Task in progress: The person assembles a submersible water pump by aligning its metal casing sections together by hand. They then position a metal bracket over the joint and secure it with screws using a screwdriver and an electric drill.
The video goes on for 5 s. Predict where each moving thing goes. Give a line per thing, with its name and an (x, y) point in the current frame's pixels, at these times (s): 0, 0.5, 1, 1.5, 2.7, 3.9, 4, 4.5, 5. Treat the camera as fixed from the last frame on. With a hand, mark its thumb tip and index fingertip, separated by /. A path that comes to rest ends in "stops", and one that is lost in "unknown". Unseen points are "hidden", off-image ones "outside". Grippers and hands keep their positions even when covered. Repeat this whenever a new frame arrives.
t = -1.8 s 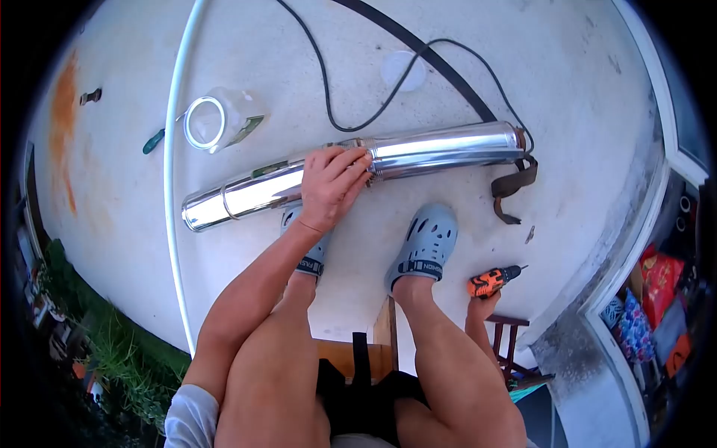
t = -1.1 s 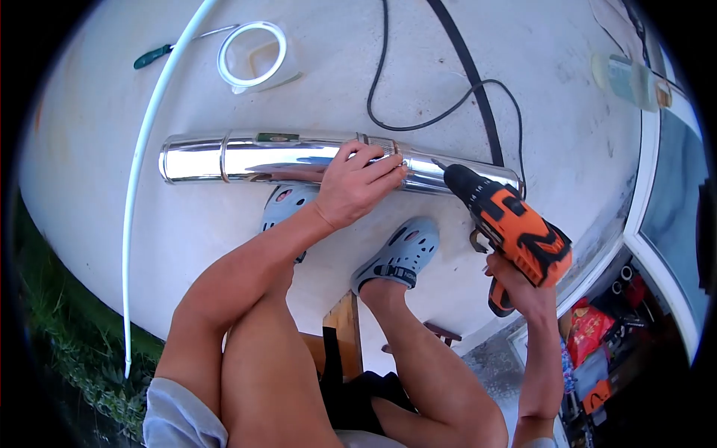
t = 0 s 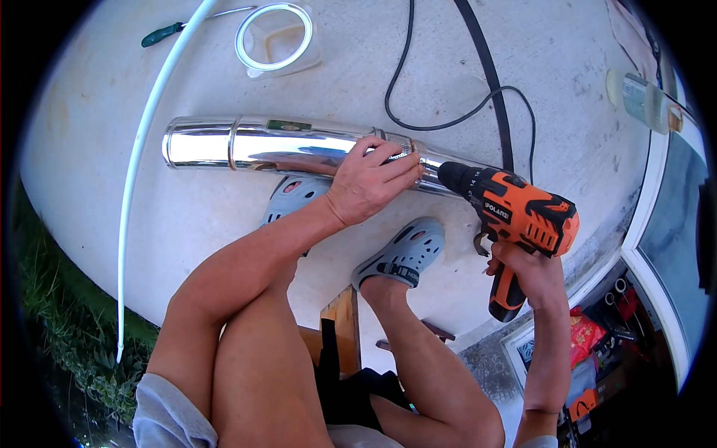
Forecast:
orange and black cordless drill: (518, 213) (512, 211) (517, 190) (519, 129) (513, 111) (510, 181) (506, 188) (508, 190) (508, 194)
stainless steel cylindrical water pump: (356, 153) (356, 154) (355, 153) (357, 157) (380, 161) (353, 156) stops
left hand: (407, 181)/(419, 169) (406, 182)/(418, 171) (405, 183)/(419, 170) (403, 182)/(415, 169) (405, 182)/(416, 171) (403, 187)/(413, 175) stops
right hand: (494, 249)/(492, 232) (500, 252)/(500, 234) (511, 233)/(508, 213) (519, 175)/(517, 166) (520, 154)/(516, 149) (500, 228)/(492, 211) (496, 231)/(489, 213) (495, 234)/(491, 220) (493, 239)/(490, 222)

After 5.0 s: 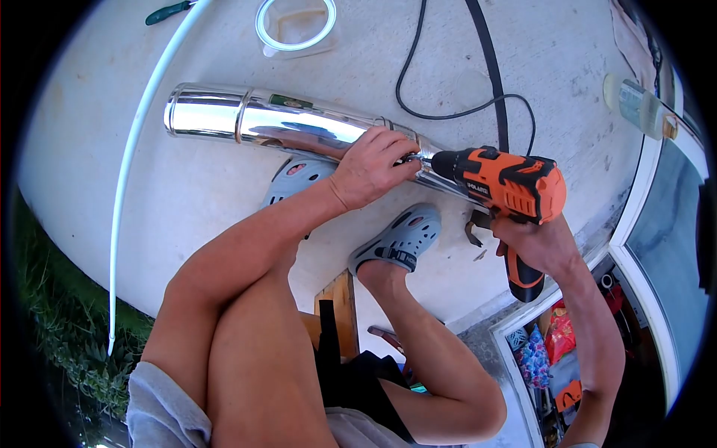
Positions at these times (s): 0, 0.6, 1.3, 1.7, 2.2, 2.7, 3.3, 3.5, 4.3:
orange and black cordless drill: (512, 186) (517, 181) (539, 305) (457, 283) (431, 266) (442, 272) stops
stainless steel cylindrical water pump: (360, 139) (359, 135) (392, 151) (410, 153) (413, 147) (415, 150) (399, 145) stops
long narrow metal guard strip: (486, 193) (486, 193) (486, 193) (496, 200) (497, 194) (484, 179) (479, 175) stops
left hand: (406, 173)/(415, 165) (407, 177)/(418, 165) (402, 180)/(426, 162) (395, 170)/(435, 144) (400, 166)/(438, 132) (397, 170)/(436, 128) (398, 173)/(440, 134) (391, 175)/(434, 142) (395, 175)/(436, 140)
right hand: (496, 227)/(493, 211) (501, 218)/(495, 205) (508, 299)/(514, 292) (446, 281)/(460, 284) (423, 273)/(443, 275) (498, 202)/(515, 184) (496, 205)/(499, 178) (492, 212)/(494, 188) (448, 199)/(474, 167)

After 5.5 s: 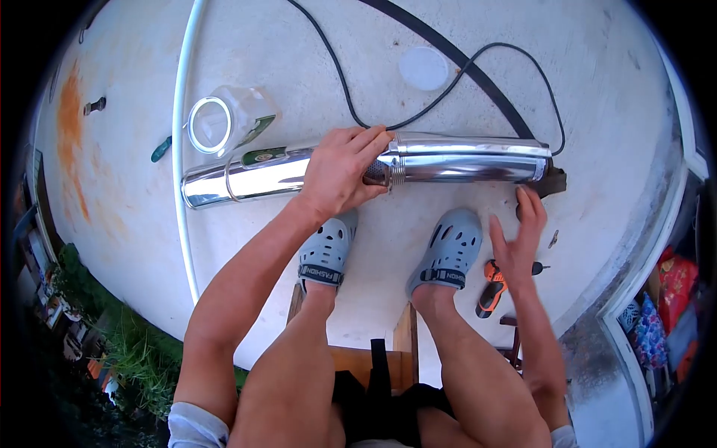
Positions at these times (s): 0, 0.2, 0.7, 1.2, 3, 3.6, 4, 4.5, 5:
green-handled screwdriver: (169, 141) (169, 141) (169, 141) (169, 141) hidden (445, 95) (430, 74) (429, 65) (416, 57)
stainless steel cylindrical water pump: (371, 161) (370, 163) (366, 170) (374, 170) hidden (355, 171) (361, 169) stops
long narrow metal guard strip: (473, 148) (472, 150) (470, 170) hidden hidden (460, 159) stops
left hand: (377, 189)/(393, 133) (377, 189)/(391, 137) (373, 198)/(390, 153) (374, 195)/(391, 155) unknown
right hand: (496, 221)/(521, 194) (500, 285)/(523, 274) (491, 278)/(513, 282) (498, 281)/(519, 281) unknown

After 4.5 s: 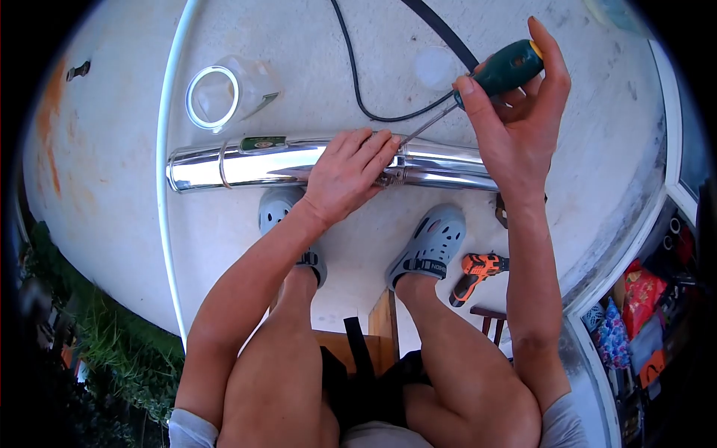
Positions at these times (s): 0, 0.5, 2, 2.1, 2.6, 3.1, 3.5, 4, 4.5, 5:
green-handled screwdriver: (473, 88) (462, 78) (449, 77) (453, 78) (507, 80) (479, 121) stops
long narrow metal guard strip: (467, 164) (467, 164) (467, 164) (467, 164) (467, 164) (467, 164) (467, 164) (467, 164) (490, 175) (497, 164)
right hand: (465, 83)/(526, 29) (448, 72)/(499, 10) (450, 65)/outside (453, 69)/outside (501, 94)/(502, 55) (408, 188)/(405, 146) (408, 186)/(405, 145) (407, 189)/(405, 148) (406, 186)/(409, 142) (410, 176)/(402, 139)

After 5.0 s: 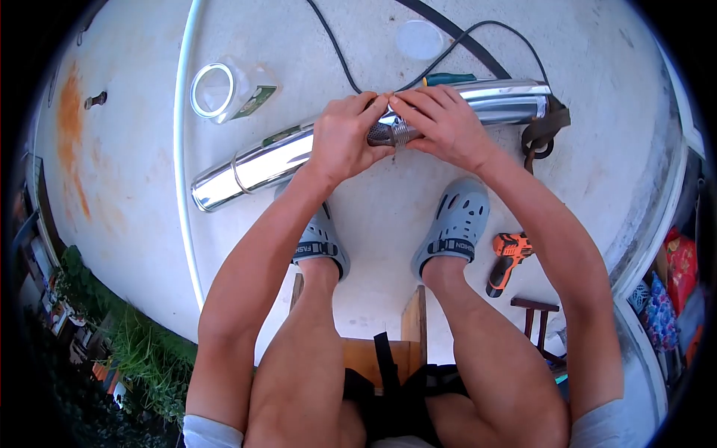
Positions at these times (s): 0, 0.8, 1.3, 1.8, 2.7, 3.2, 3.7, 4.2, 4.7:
stainless steel cylindrical water pump: (375, 130) (369, 126) (375, 158) (376, 165) (377, 162) (374, 163) (373, 160) (370, 164) (377, 158)
long narrow metal guard strip: (484, 92) (484, 94) (486, 163) (486, 169) (486, 134) (481, 135) (475, 124) (466, 127) (478, 119)
left hand: (386, 150)/(390, 96) (361, 149)/(386, 90) (358, 182)/(394, 129) (384, 187)/(407, 133) (382, 188)/(402, 134) (381, 189)/(399, 136) (382, 188)/(397, 137) (383, 188)/(398, 138) (377, 187)/(391, 127)
right hand: (414, 144)/(392, 102) (422, 126)/(392, 93) (422, 176)/(400, 131) (423, 179)/(402, 143) (428, 186)/(419, 137) (429, 188)/(420, 141) (406, 168)/(413, 148) stops

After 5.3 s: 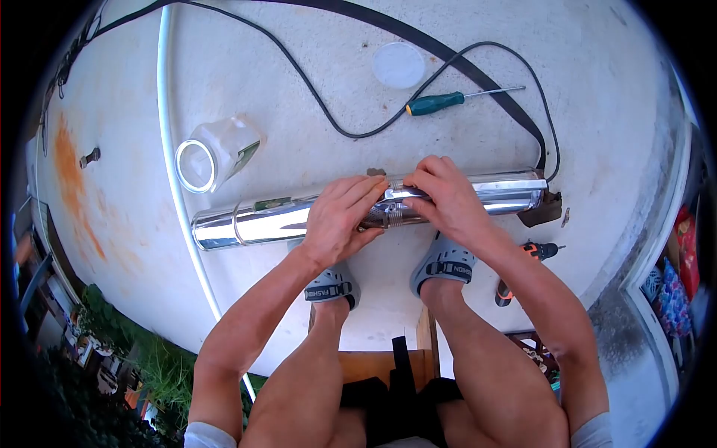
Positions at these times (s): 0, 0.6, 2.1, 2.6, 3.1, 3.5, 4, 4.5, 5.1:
long narrow metal guard strip: (479, 188) (489, 182) (493, 178) (480, 178) (475, 182) (479, 183) (482, 182) stops
left hand: (374, 233)/(386, 184) (371, 232)/(387, 182) (385, 215)/(384, 182) (384, 199)/(384, 184) (383, 195)/(386, 181) (383, 195)/(386, 180) (383, 195)/(384, 180) (391, 216)/(384, 178) (391, 209)/(383, 178)
right hand: (407, 207)/(409, 189) (416, 201)/(416, 192) (419, 199)/(414, 185) (419, 198)/(418, 186) (432, 195)/(434, 183) (442, 195)/(444, 184) (444, 192)/(445, 184) (444, 194)/(447, 183) (456, 190)/(451, 177)

